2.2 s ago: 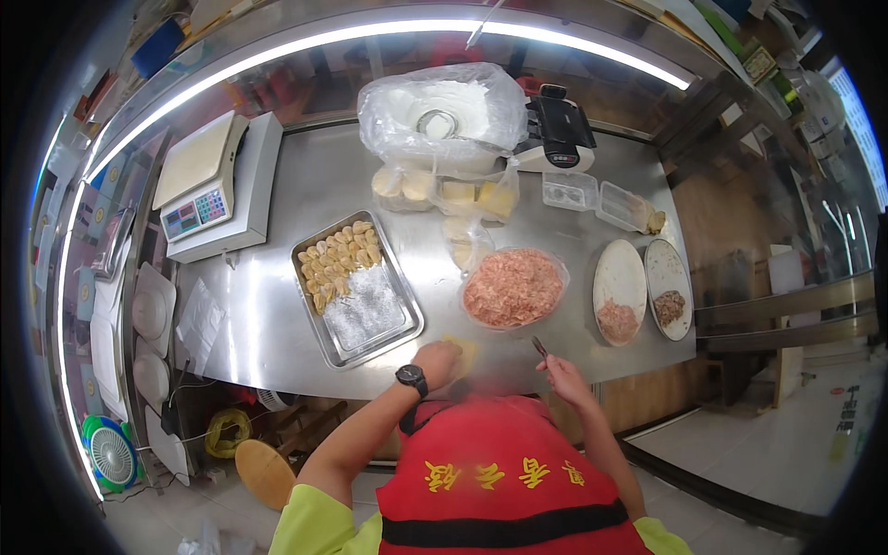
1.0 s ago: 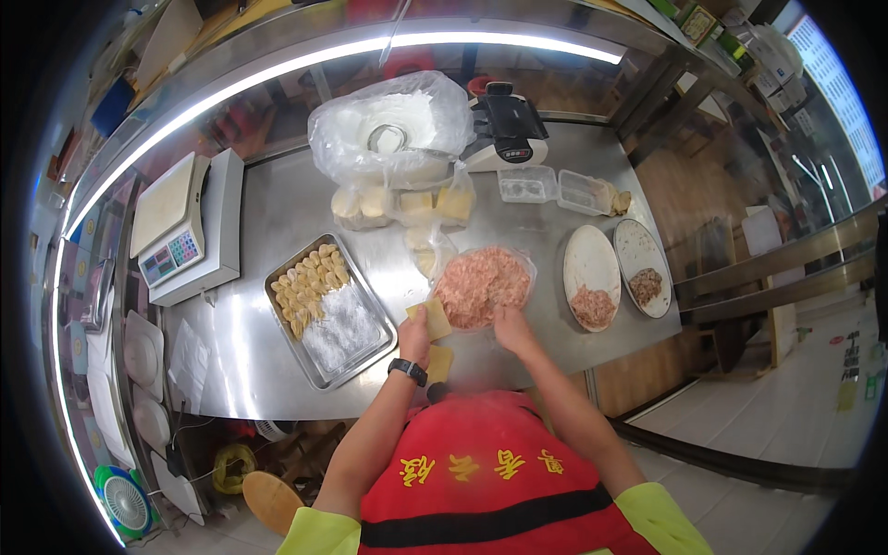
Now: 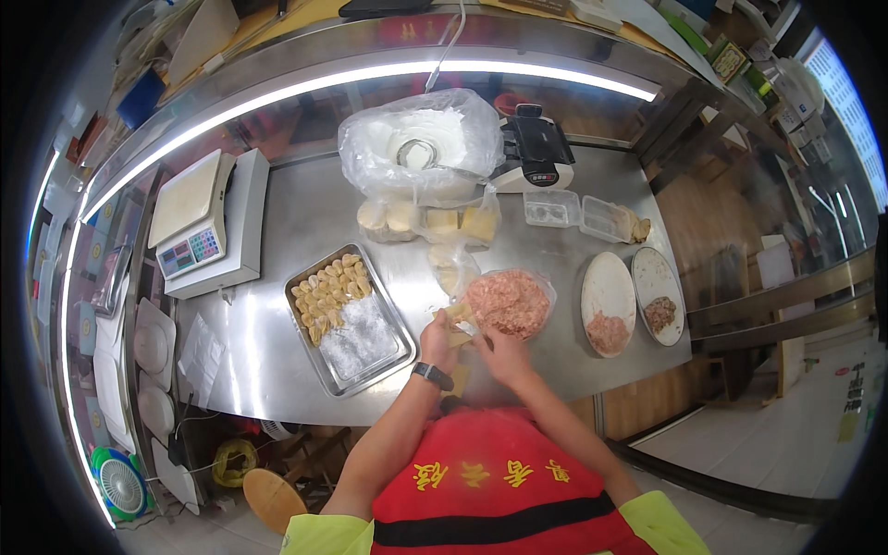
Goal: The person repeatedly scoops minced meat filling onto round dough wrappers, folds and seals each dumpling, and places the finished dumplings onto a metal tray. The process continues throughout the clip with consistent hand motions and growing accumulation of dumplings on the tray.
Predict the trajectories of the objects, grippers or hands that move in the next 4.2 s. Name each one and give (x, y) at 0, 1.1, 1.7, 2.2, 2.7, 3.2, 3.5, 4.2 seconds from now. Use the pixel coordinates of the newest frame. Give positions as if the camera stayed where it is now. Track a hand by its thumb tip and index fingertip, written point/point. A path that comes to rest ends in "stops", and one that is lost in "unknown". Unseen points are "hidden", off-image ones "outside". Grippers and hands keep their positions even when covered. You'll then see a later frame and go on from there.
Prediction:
metal filling spatula: (469, 329) (510, 336) (504, 336) (506, 333) (496, 346) (499, 339) (494, 339) (483, 338)
yellow dumpling wrapper: (457, 323) (450, 335) (459, 340) (462, 339) (469, 340) (468, 333) (469, 331) (464, 323)
left hand: (440, 312)/(456, 311) (435, 323)/(448, 327) (443, 327)/(456, 330) (448, 326)/(463, 331) (459, 326)/(473, 329) (449, 321)/(466, 323) (456, 314)/(474, 319) (448, 315)/(465, 314)
right hand: (479, 338)/(486, 342) (514, 330)/(508, 346) (511, 336)/(502, 353) (514, 337)/(504, 354) (503, 346)/(494, 362) (506, 341)/(496, 358) (501, 340)/(491, 355) (490, 347)/(497, 356)

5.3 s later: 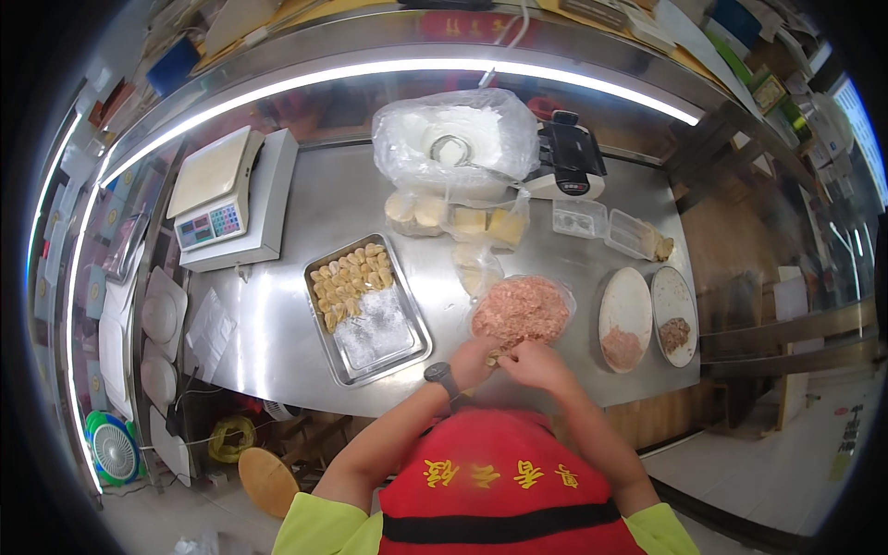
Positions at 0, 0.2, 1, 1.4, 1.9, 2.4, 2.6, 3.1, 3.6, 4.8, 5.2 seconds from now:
metal filling spatula: (498, 352) (498, 354) (524, 367) (534, 364) (543, 318) hidden hidden hidden (516, 323) (497, 334) (493, 338)
yellow dumpling wrapper: (495, 358) (467, 347) (365, 302) (365, 302) (365, 302) hidden hidden hidden hidden hidden hidden
yellow dumpling wrapper: (468, 382) (468, 382) (468, 382) (466, 375) (465, 371) (446, 328) (458, 319) (459, 331) (460, 331) (474, 324) (472, 324)
left hand: (494, 360)/(501, 351) (476, 350)/(474, 349) (412, 348)/(406, 340) (462, 388)/(461, 384) (459, 381)/(455, 382) (437, 325)/(451, 314) (457, 316)/(461, 309) (446, 315)/(460, 320) (448, 316)/(459, 320) (459, 311)/(481, 311) (456, 308)/(476, 307)
right hand: (503, 359)/(514, 363) (515, 358)/(526, 365) (537, 372)/(539, 385) (544, 372)/(544, 383) (540, 319)/(537, 330) (517, 322)/(518, 324) (519, 319)/(518, 322) (515, 321)/(512, 323) (517, 317)/(518, 339) (509, 347)/(511, 352) (507, 348)/(510, 352)

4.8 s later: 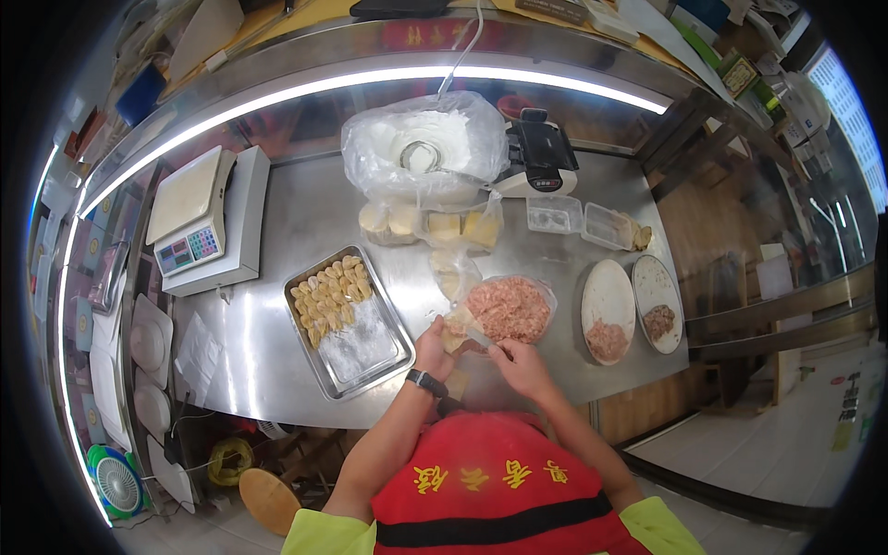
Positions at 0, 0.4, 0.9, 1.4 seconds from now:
yellow dumpling wrapper: (457, 329) (453, 328) (472, 337) (470, 357)
left hand: (440, 318)/(462, 315) (436, 314)/(456, 312) (455, 329)/(470, 330) (477, 364)/(476, 352)

